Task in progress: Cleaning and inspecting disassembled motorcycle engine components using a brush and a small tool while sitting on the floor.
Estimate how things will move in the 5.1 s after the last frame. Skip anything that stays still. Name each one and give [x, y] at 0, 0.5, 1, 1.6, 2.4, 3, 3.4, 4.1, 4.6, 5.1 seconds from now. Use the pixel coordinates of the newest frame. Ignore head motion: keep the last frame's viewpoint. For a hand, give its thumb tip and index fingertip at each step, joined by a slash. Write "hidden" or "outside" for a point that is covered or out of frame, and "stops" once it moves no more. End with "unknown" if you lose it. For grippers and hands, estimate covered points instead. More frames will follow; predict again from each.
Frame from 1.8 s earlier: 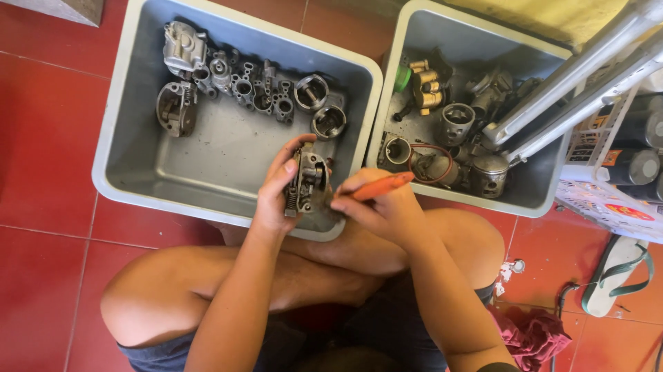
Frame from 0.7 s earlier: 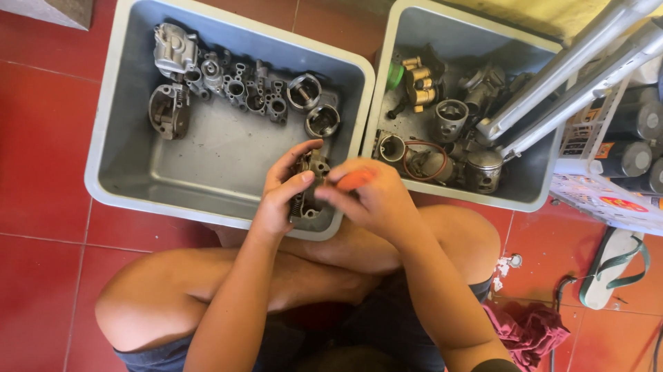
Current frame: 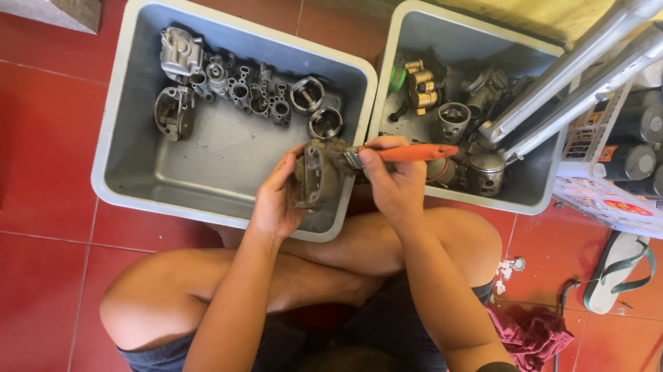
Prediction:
oval metal engine part with spring: [317, 176] [311, 187] [313, 193] [311, 193] [293, 175] [303, 177] [308, 185] [309, 189] [297, 186] [301, 184]
orange-handled brush: [394, 154] [381, 178] [384, 165] [388, 161] [339, 186] [371, 180] [372, 183] [372, 179] [370, 172] [369, 188]
left hand: [286, 157]/[306, 145] [284, 156]/[310, 154] [304, 171]/[323, 157] [299, 169]/[320, 156] [265, 150]/[282, 150] [275, 154]/[300, 147] [287, 156]/[318, 148] [297, 158]/[319, 150] [270, 161]/[303, 160] [277, 159]/[301, 155]
right hand: [365, 151]/[368, 148] [340, 177]/[351, 170] [355, 168]/[358, 173] [359, 162]/[357, 171] [312, 197]/[324, 191] [337, 189]/[345, 184] [336, 191]/[347, 189] [341, 191]/[351, 191] [343, 174]/[354, 170] [329, 190]/[346, 196]

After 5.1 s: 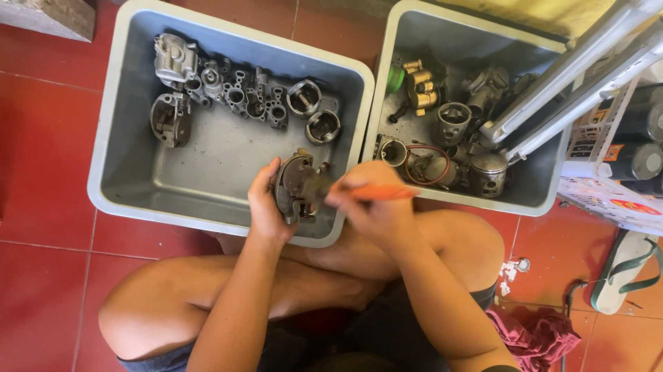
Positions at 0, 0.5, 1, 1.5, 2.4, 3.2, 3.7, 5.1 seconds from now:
oval metal engine part with spring: [297, 187] [300, 191] [307, 196] [304, 196] [302, 189] [295, 182] [286, 176] [298, 181]
orange-handled brush: [365, 192] [356, 186] [387, 162] [381, 169] [340, 203] [350, 184] [351, 198] [344, 181]
left hand: [273, 162]/[297, 157] [273, 160]/[295, 161] [284, 165]/[308, 163] [283, 165]/[304, 163] [273, 162]/[293, 160] [265, 152]/[289, 154] [254, 147]/[286, 156] [275, 157]/[284, 170]
right hand: [324, 195]/[342, 200] [323, 187]/[342, 176] [356, 162]/[359, 161] [357, 167]/[354, 178] [307, 215]/[326, 217] [321, 190]/[330, 197] [320, 184]/[333, 185] [321, 187]/[328, 196]

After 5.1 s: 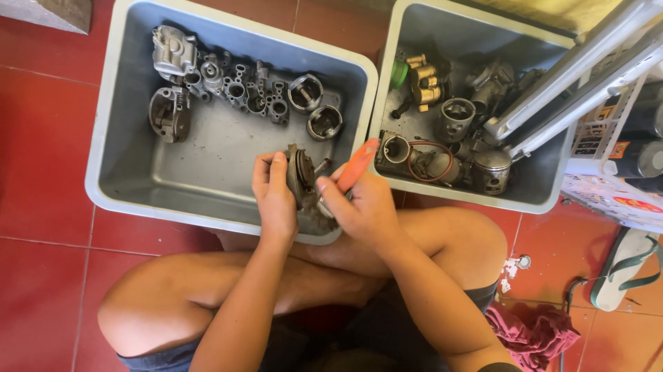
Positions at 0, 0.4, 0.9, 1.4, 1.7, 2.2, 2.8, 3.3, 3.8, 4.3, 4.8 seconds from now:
oval metal engine part with spring: [299, 178] [302, 179] [303, 178] [302, 178] [302, 178] [299, 188] [296, 190] [306, 193] [308, 194] [298, 184] [310, 190]
orange-handled brush: [347, 178] [359, 167] [342, 175] [349, 173] [353, 171] [360, 179] [359, 209] [384, 188] [367, 186] [402, 156] [371, 183]
left hand: [276, 153]/[285, 166] [284, 152]/[291, 161] [283, 154]/[290, 162] [281, 152]/[290, 159] [280, 151]/[291, 156] [269, 156]/[292, 158] [273, 159]/[289, 158] [281, 163]/[295, 159] [291, 165]/[305, 162] [278, 168]/[291, 151] [290, 159]/[317, 150]
right hand: [324, 184]/[331, 193] [332, 168]/[333, 176] [322, 184]/[327, 191] [324, 173]/[332, 186] [325, 172]/[327, 178] [326, 186]/[334, 187] [316, 211]/[331, 203] [346, 177]/[361, 172] [328, 199]/[344, 188] [376, 152]/[377, 156] [334, 201]/[346, 191]

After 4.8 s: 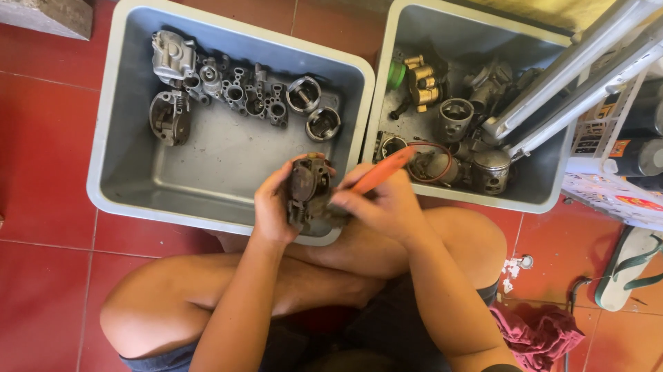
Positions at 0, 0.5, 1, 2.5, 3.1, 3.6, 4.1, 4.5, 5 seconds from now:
orange-handled brush: [367, 183] [347, 197] [362, 185] [346, 195] [352, 176] [344, 203] [339, 207] [336, 207] [344, 194]
left hand: [288, 161]/[315, 152] [283, 159]/[315, 160] [282, 167]/[304, 164] [292, 156]/[307, 153] [287, 154]/[305, 151] [295, 156]/[311, 158] [291, 154]/[306, 153] [297, 160]/[310, 153] [297, 161]/[304, 153]
right hand: [330, 201]/[342, 191] [308, 199]/[329, 189] [330, 176]/[339, 169] [313, 201]/[327, 192] [318, 177]/[332, 183] [310, 198]/[321, 187] [312, 218]/[317, 211] [308, 218]/[321, 213] [315, 201]/[326, 195]

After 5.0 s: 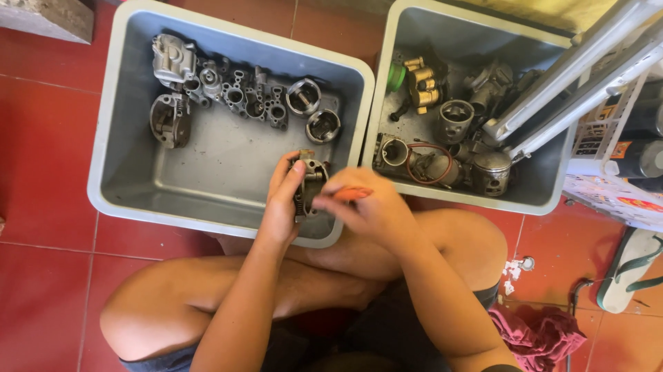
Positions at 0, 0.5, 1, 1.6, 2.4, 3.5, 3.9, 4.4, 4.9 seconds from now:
oval metal engine part with spring: [311, 186] [314, 187] [311, 189] [304, 186] [265, 174] [271, 177] [262, 173] [291, 184] [294, 184]
orange-handled brush: [345, 194] [361, 171] [359, 177] [343, 202] [326, 162] [254, 151] stops
small red-shafted screwdriver: hidden hidden hidden hidden [296, 189] [310, 163] [315, 152] [324, 169] [325, 167]
left hand: [298, 161]/[305, 153] [299, 164]/[308, 151] [292, 167]/[306, 152] [279, 164]/[303, 151] [235, 143]/[254, 154] [249, 148]/[255, 148] [234, 143]/[253, 147] [281, 145]/[277, 149] [290, 150]/[291, 161]
right hand: [316, 201]/[327, 195] [329, 176]/[342, 171] [324, 173]/[338, 173] [314, 215]/[326, 209] [309, 174]/[323, 156] [306, 174]/[306, 174] [312, 164]/[315, 150] [320, 176]/[324, 163] [321, 170]/[326, 160]

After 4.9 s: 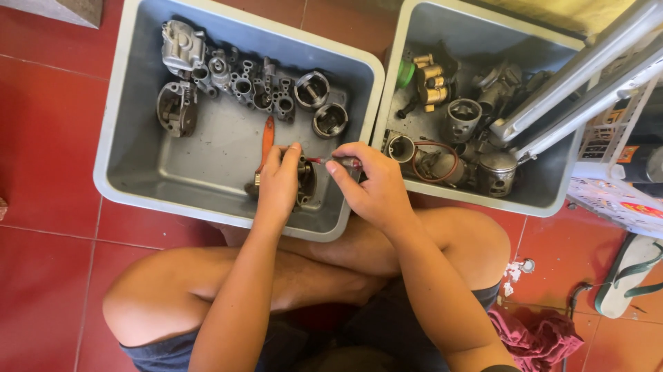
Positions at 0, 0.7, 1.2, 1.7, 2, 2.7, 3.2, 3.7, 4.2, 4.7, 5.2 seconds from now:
small red-shafted screwdriver: [334, 161] [320, 160] [328, 161] [327, 160] [326, 156] [328, 160] [329, 154] [329, 154] [324, 152] [331, 153] [336, 154]
left hand: [298, 144]/[298, 156] [297, 146]/[298, 153] [297, 146]/[294, 154] [291, 140]/[294, 145] [289, 136]/[279, 144] [310, 149]/[299, 153] [305, 148]/[297, 148] [306, 144]/[296, 146] [288, 136]/[283, 134] [301, 141]/[301, 143] [296, 139]/[300, 144]
right hand: [330, 164]/[334, 155] [323, 156]/[321, 140] [317, 165]/[320, 144] [312, 166]/[321, 144] [312, 160]/[328, 151] [314, 164]/[332, 160] [327, 154]/[342, 147] [325, 155]/[338, 153] [333, 151]/[327, 140] [338, 150]/[339, 138] [333, 150]/[338, 147]

